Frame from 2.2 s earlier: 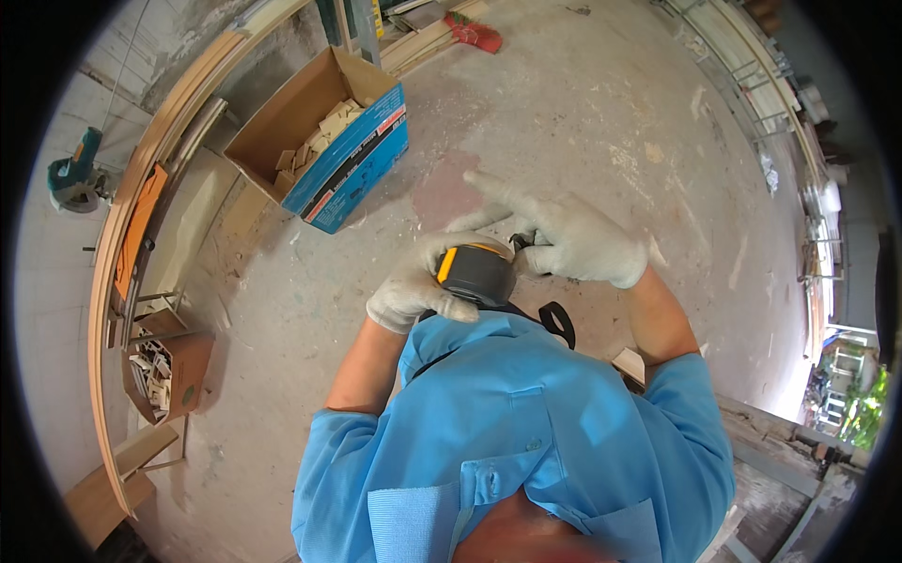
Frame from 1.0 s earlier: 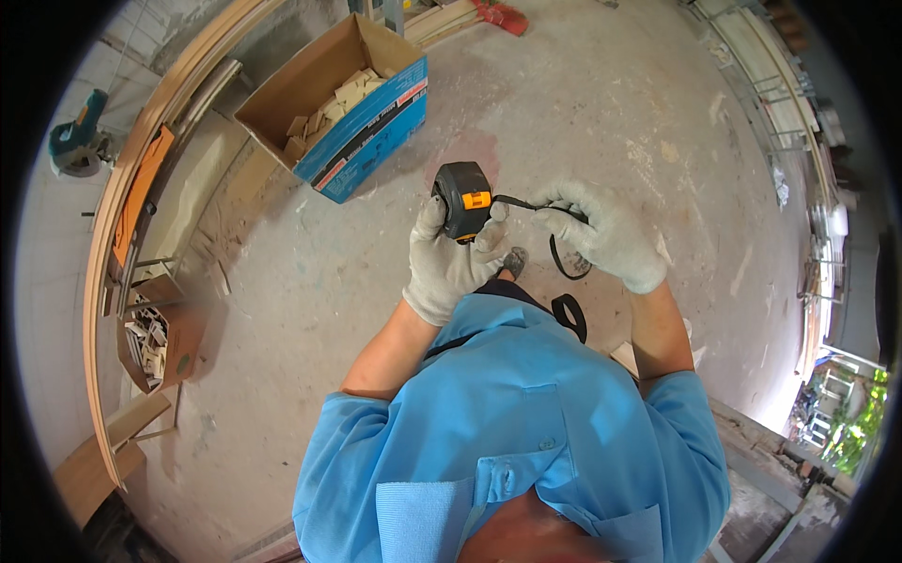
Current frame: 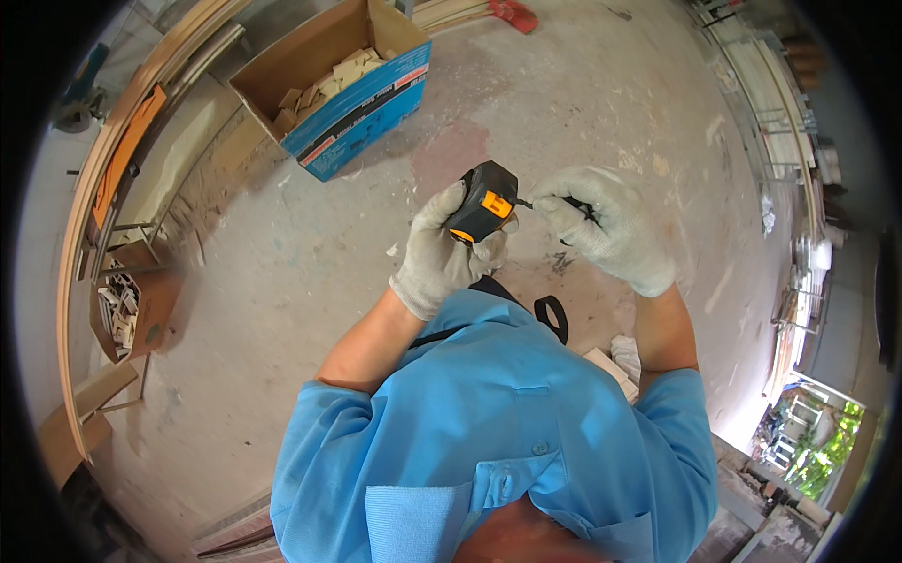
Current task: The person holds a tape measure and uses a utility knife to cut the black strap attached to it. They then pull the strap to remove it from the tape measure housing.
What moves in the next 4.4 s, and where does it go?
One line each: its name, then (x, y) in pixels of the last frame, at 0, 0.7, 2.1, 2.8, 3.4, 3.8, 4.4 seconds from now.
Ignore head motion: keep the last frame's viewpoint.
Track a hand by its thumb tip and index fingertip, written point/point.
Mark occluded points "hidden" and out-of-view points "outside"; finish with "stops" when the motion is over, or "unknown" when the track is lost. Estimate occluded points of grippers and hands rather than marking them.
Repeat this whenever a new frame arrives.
black wrist strap: (575, 208) (563, 214) (541, 182) (542, 178) (539, 179) (537, 179) (527, 188)
left hand: (442, 182)/(501, 187) (446, 184)/(499, 195) (445, 171)/(498, 176) (443, 168)/(498, 169) stops
right hand: (540, 203)/(538, 195) (527, 215)/(526, 204) (519, 181)/(518, 174) (512, 178)/(513, 170) (508, 185)/(505, 170) (510, 186)/(507, 168) (514, 190)/(507, 171)

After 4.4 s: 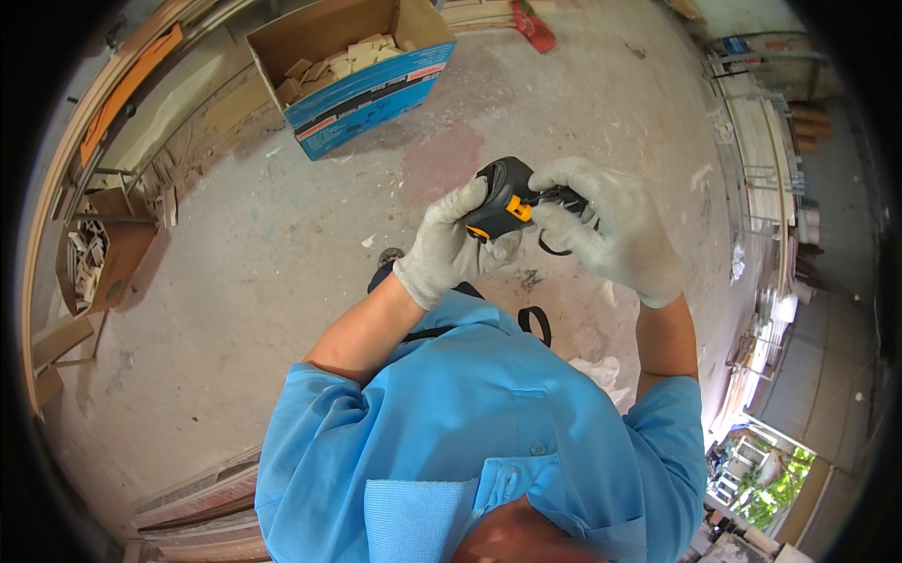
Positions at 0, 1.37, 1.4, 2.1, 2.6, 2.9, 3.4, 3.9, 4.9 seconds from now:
black and yellow tape measure: (500, 198) (494, 193) (494, 191) (488, 179) (487, 178) (488, 178) (487, 176) (486, 174) (484, 167)
black wrist strap: (555, 211) (533, 164) (534, 164) (554, 174) (531, 200) (538, 211) (536, 196) (534, 183) (529, 191)
left hand: (462, 175)/(516, 181) (474, 193)/(494, 158) (475, 193)/(494, 158) (440, 165)/(502, 162) (439, 166)/(503, 163) (445, 164)/(503, 167) (450, 167)/(499, 162) (449, 161)/(498, 157) (460, 155)/(489, 142)
right hand: (542, 210)/(540, 191) (533, 224)/(534, 211) (531, 221)/(533, 209) (530, 190)/(531, 152) (521, 190)/(525, 166) (525, 193)/(527, 170) (530, 186)/(527, 170) (528, 198)/(527, 156) (525, 168)/(529, 155)

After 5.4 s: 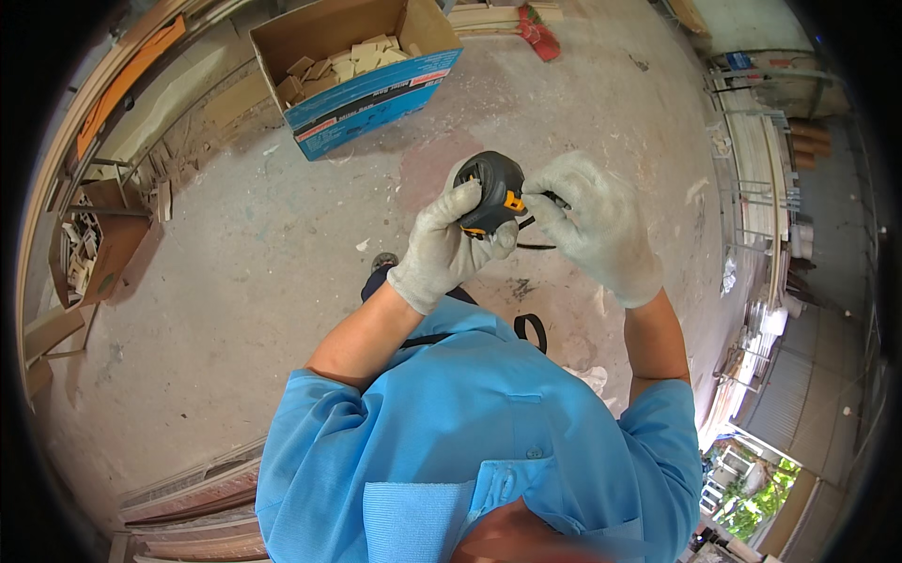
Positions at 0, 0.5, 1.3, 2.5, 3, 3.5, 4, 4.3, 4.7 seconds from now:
black and yellow tape measure: (489, 193) (485, 204) (463, 201) (678, 292) (706, 306) (698, 365) (698, 391) (704, 385) (719, 355)
black wrist strap: (537, 218) (523, 256) (529, 212) (712, 326) (733, 315) (720, 373) (716, 386) (717, 378) (730, 354)
left hand: (459, 179)/(502, 176) (436, 187)/(505, 186) (418, 167)/(493, 178) (683, 259)/(669, 296) (719, 289)/(703, 306) (715, 347)/(701, 352) (711, 363)/(704, 365) (733, 357)/(727, 358) (722, 309)/(717, 307)
right hand: (533, 196)/(536, 187) (516, 228)/(520, 211) (587, 175)/(543, 150) (692, 295)/(693, 290) (720, 306)/(715, 308) (712, 369)/(705, 367) (709, 396)/(705, 391) (715, 390)/(710, 385) (729, 358)/(725, 355)

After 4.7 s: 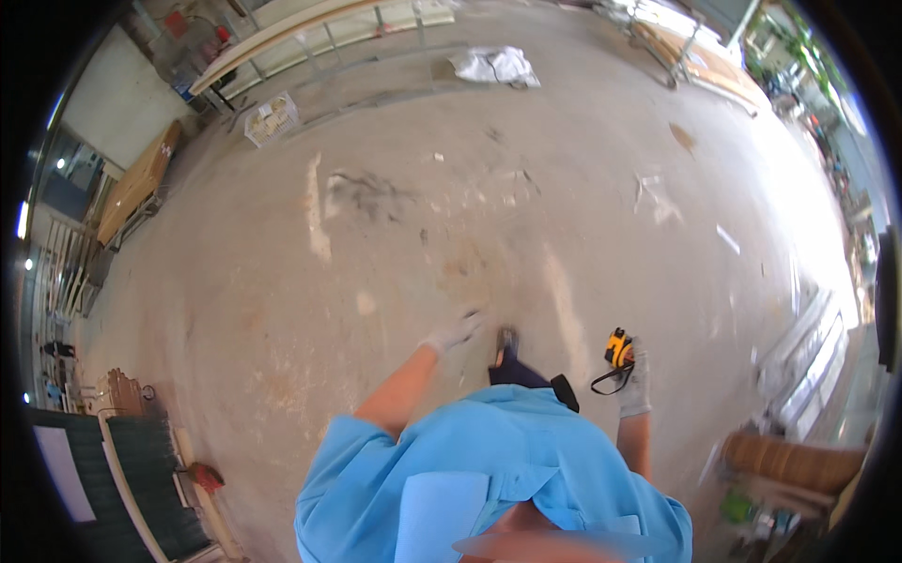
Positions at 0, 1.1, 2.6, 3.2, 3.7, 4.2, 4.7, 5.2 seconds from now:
black and yellow tape measure: (619, 349) (452, 15) hidden outside stops
black wrist strap: (609, 381) (458, 25) outside stops
left hand: (483, 315)/(483, 316) (353, 89)/(355, 94) outside outside outside outside outside outside
right hand: (638, 340)/(624, 340) (457, 13)/(458, 20) outside outside outside outside outside outside

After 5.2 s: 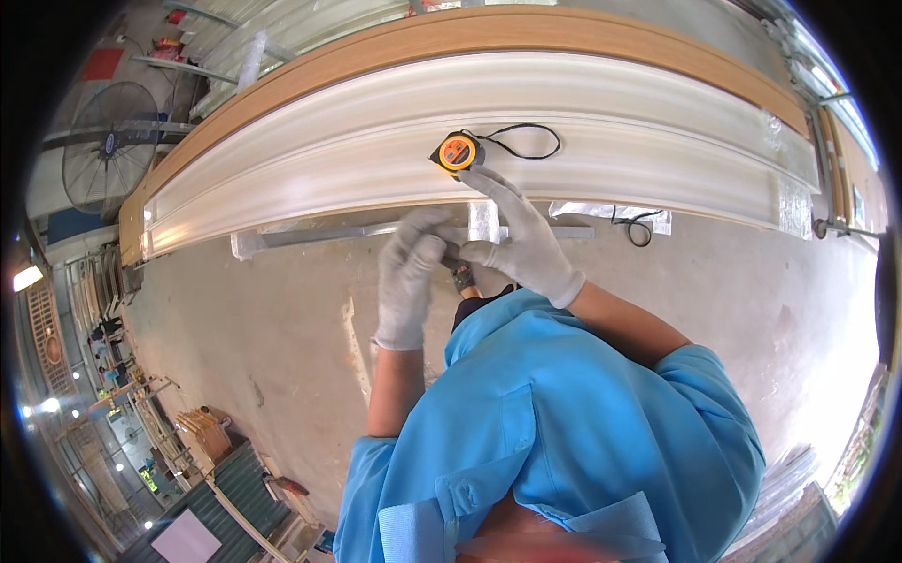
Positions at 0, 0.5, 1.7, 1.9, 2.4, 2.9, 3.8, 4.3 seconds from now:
black wrist strap: (524, 141) (524, 141) (524, 141) (524, 141) (524, 141) (533, 143) (520, 123) (530, 154)
grey work glove: hidden hidden (491, 257) (479, 266) (443, 235) (394, 189) (361, 148) (361, 148)
left hand: (420, 231)/(437, 222) (408, 221)/(433, 233) (418, 202)/(419, 204) (369, 199)/(374, 207) (364, 193)/(366, 193) (406, 154)/(390, 150) (500, 166)/(482, 121) (490, 141)/(491, 125)
right hand: (462, 251)/(469, 178) (443, 255)/(446, 184) (440, 225)/(431, 198) (457, 275)/(433, 250) (464, 255)/(442, 241) (564, 130)/(577, 128) (535, 135)/(539, 102) (549, 169)/(541, 93)

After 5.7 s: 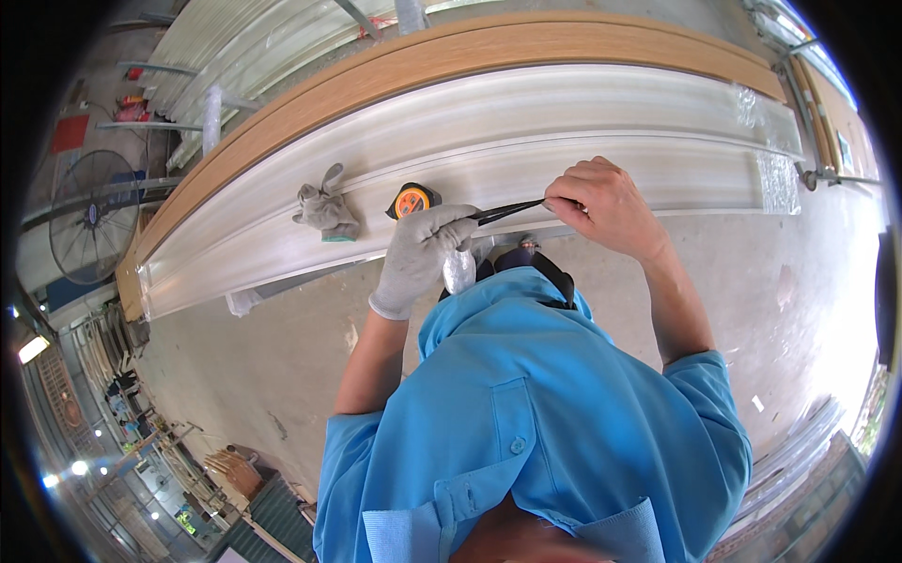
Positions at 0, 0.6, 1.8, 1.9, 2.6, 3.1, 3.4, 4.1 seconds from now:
black and yellow tape measure: (411, 203) (411, 203) (411, 203) (411, 203) (411, 203) (417, 191) (436, 189) (502, 190)
black wrist strap: (507, 211) (511, 228) (521, 209) (522, 209) (496, 212) (521, 194) (530, 186) (576, 193)
left hand: (471, 224)/(476, 218) (483, 233)/(481, 230) (445, 220)/(414, 192) (448, 224)/(420, 196) (480, 227)/(477, 210) (440, 201)/(417, 172) (455, 212)/(432, 160) (492, 200)/(503, 159)
right hand: (554, 200)/(559, 201) (528, 229)/(521, 190) (505, 215)/(501, 213) (506, 216)/(501, 214) (498, 222)/(493, 205) (509, 203)/(508, 197) (520, 192)/(520, 190) (562, 191)/(557, 190)

